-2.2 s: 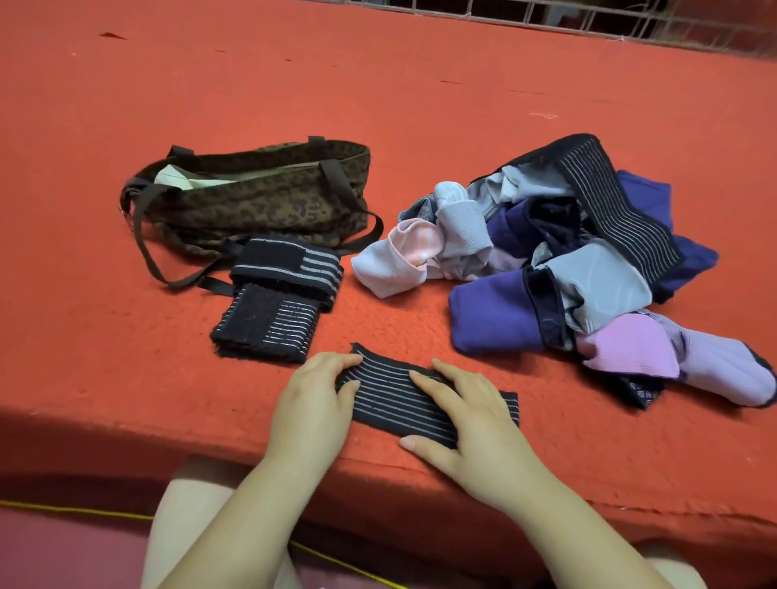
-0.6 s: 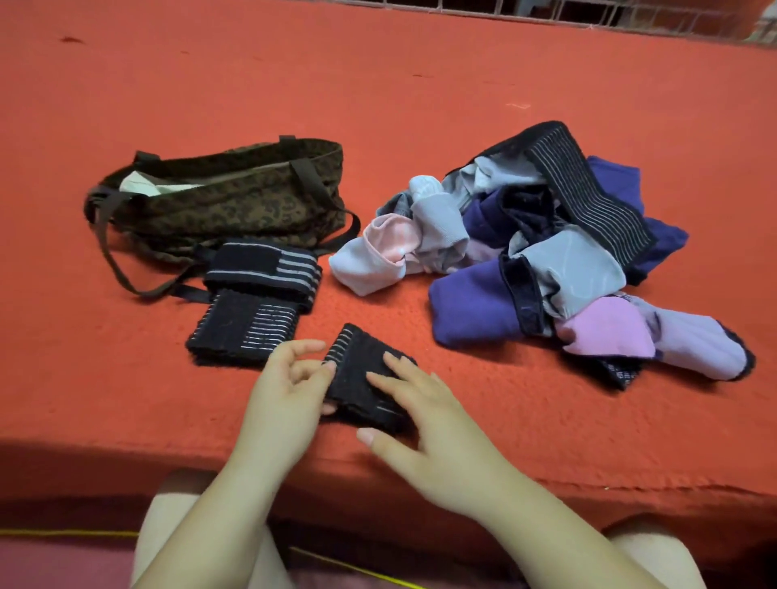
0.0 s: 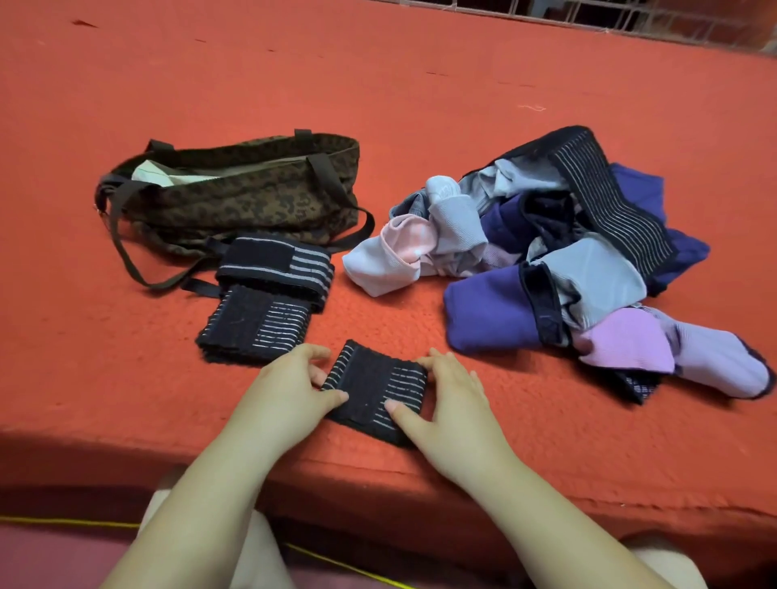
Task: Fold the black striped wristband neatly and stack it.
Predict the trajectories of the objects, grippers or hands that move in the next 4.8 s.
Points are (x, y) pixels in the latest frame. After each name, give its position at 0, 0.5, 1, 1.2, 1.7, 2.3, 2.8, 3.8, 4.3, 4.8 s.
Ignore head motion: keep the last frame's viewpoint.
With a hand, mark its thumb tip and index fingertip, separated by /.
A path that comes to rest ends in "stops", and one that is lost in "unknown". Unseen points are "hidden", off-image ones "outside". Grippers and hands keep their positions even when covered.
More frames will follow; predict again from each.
black striped wristband: (376, 391) (394, 414) (378, 402) (354, 380) (262, 311) (262, 322) stops
black striped wristband: (599, 192) (599, 192) (599, 192) (599, 192) (599, 192) (599, 192) (599, 192) (611, 208) (627, 206) (646, 157)
left hand: (346, 391)/(335, 348) (404, 464)/(399, 398) (383, 411)/(395, 399) (351, 367)/(358, 358) (218, 302)/(216, 278) (234, 329)/(223, 290) (369, 322)/(378, 314) (594, 220)/(636, 166) (557, 175)/(553, 154) (589, 106)/(589, 104)
right hand: (389, 398)/(404, 358) (415, 440)/(419, 365) (406, 414)/(405, 392) (376, 383)/(375, 371) (273, 320)/(303, 269) (251, 392)/(264, 325) (434, 319)/(435, 282) (621, 231)/(655, 191) (694, 213)/(708, 201) (751, 157)/(743, 170)

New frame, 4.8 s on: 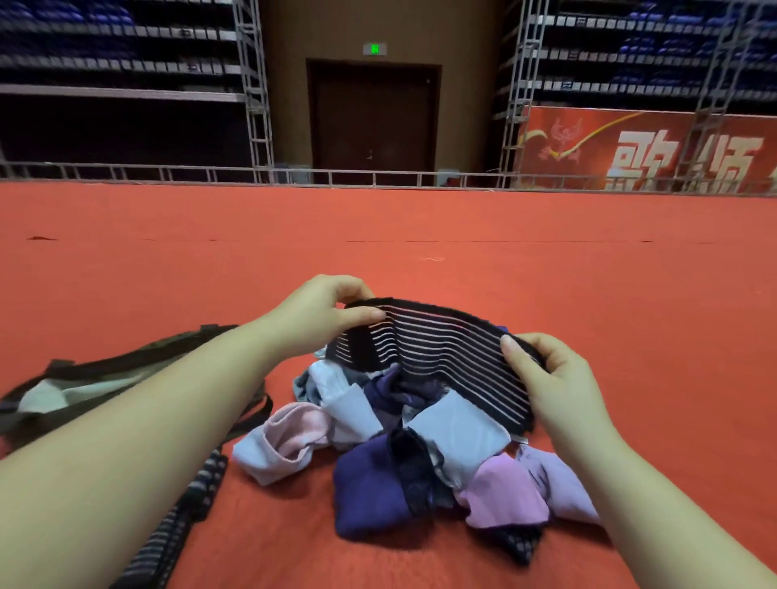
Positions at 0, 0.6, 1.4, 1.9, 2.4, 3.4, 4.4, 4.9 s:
black striped wristband: (431, 346) (399, 403) (400, 345) (395, 349) (396, 426) outside outside outside
left hand: (383, 315)/(377, 317) (385, 364)/(393, 369) (339, 303)/(340, 316) (336, 307)/(333, 325) (335, 392)/(333, 396) outside outside outside
right hand: (499, 339)/(495, 349) (385, 380)/(388, 370) (443, 324)/(433, 338) (464, 323)/(445, 337) (480, 384)/(470, 395) (482, 564)/(479, 574) outside (585, 578)/(584, 577)

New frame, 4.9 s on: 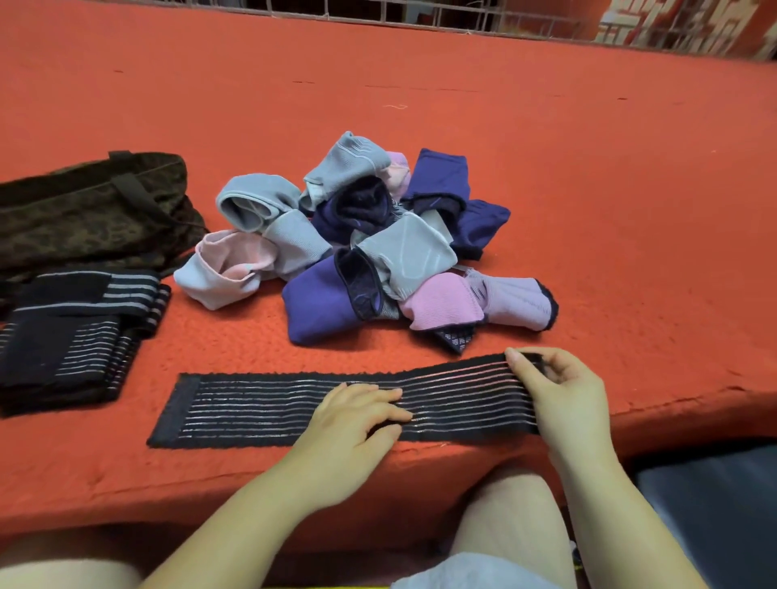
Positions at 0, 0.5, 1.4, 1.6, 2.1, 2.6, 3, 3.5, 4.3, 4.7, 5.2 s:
black striped wristband: (352, 404) (299, 374) (237, 407) (241, 408) (259, 408) (207, 402) (192, 397) (206, 407) (29, 343) (38, 355) (51, 359)
left hand: (399, 431)/(421, 407) (331, 385)/(330, 398) (170, 418)/(172, 381) (169, 416)/(176, 373) (259, 404)/(277, 386) (292, 372)/(298, 393) (175, 391)/(160, 418) (171, 404)/(152, 406) outside (15, 359)/(2, 330) (34, 366)/(10, 329)
right hand: (506, 353)/(505, 351) (336, 434)/(353, 336) (256, 442)/(259, 401) (262, 441)/(265, 404) (350, 412)/(363, 386) (264, 438)/(263, 372) (155, 480)/(168, 405) (231, 410)/(256, 362) (69, 331)/(92, 283) (43, 370)/(73, 339) (59, 401)/(82, 337)

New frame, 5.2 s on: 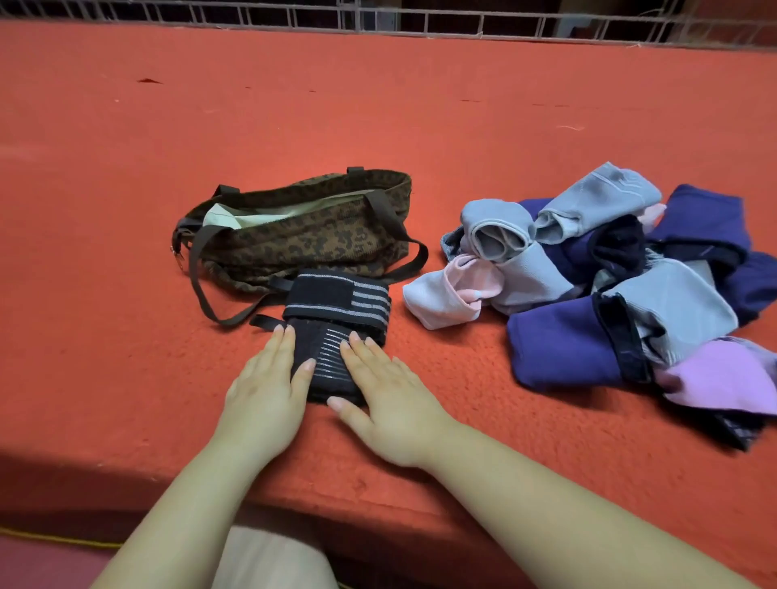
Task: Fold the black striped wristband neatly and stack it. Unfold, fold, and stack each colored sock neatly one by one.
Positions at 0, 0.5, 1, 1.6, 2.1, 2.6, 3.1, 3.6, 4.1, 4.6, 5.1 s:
purple and navy patterned sock: (575, 341) (575, 341) (587, 348) (585, 370) (560, 457) (600, 471) (582, 434) (574, 409) (570, 463) (582, 456) (593, 469)
left hand: (306, 358)/(287, 319) (495, 349)/(500, 342) (592, 336)/(595, 299) (579, 391)/(574, 378) (556, 422)/(561, 423) (645, 431)/(618, 444) (523, 378)/(534, 393) (411, 342)/(447, 355) (468, 378)/(477, 389) (555, 462)/(531, 436) (555, 427)/(539, 410)
right hand: (329, 398)/(341, 339) (519, 369)/(510, 341) (616, 384)/(627, 363) (629, 402)/(644, 391) (613, 440)/(618, 420) (608, 425)/(631, 423) (703, 416)/(676, 422) outside/(764, 425) (699, 438)/(706, 460) (614, 506)/(613, 473) (675, 469)/(665, 457)

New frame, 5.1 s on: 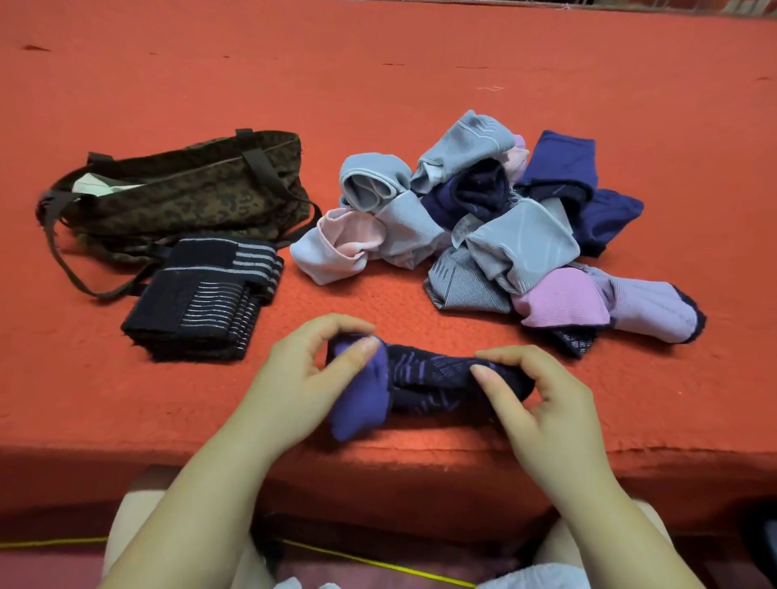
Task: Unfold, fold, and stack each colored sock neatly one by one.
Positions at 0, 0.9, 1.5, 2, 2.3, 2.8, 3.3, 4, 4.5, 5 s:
purple and navy patterned sock: (425, 383) (441, 381) (424, 397) (430, 407) (440, 415) (462, 421) (463, 444) (473, 393) (459, 392) (453, 385)
left hand: (379, 347)/(377, 337) (335, 350)/(333, 344) (386, 475)/(377, 420) (428, 432)/(412, 381) (393, 371)/(386, 372) (358, 383)/(345, 367) (370, 413)/(370, 375) (348, 332)/(365, 334) (411, 421)/(407, 382) (374, 362)/(380, 370)
right hand: (477, 369)/(474, 361) (551, 337)/(546, 342) (420, 417)/(426, 388) (425, 381)/(427, 387) (451, 374)/(447, 384) (474, 374)/(476, 385) (464, 384)/(472, 396) (465, 332)/(483, 356) (426, 341)/(433, 325) (418, 388)/(416, 378)

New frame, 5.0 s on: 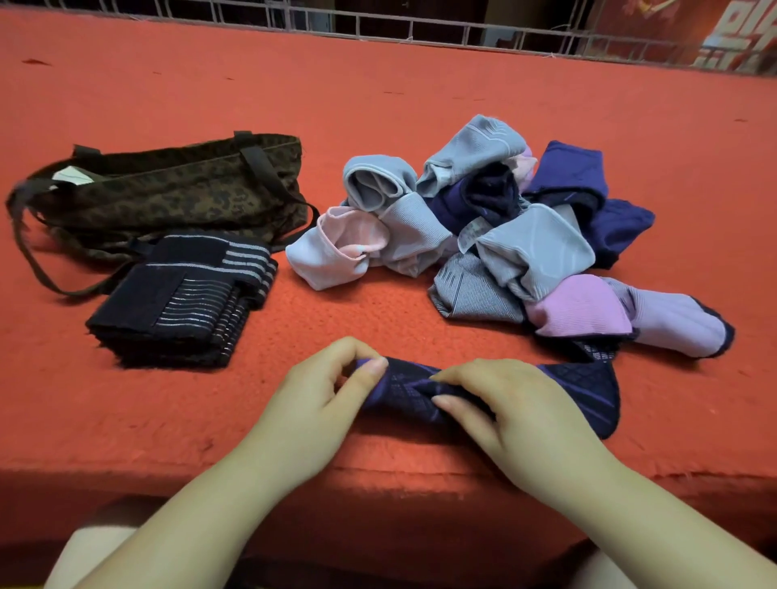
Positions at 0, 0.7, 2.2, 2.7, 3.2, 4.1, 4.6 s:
purple and navy patterned sock: (474, 395) (434, 393) (430, 412) (441, 405) (421, 404) (404, 413) (408, 409)
left hand: (384, 364)/(388, 376) (396, 329)/(394, 317) (373, 418)/(367, 387) (348, 388)/(335, 389) (299, 338)/(319, 316) (275, 485)/(292, 423) (344, 393)/(339, 364)
right hand: (432, 399)/(428, 388) (445, 349)/(434, 342) (464, 402)/(473, 377) (512, 356)/(516, 358) (511, 341)/(517, 337) (298, 504)/(317, 433) (390, 420)/(381, 397)

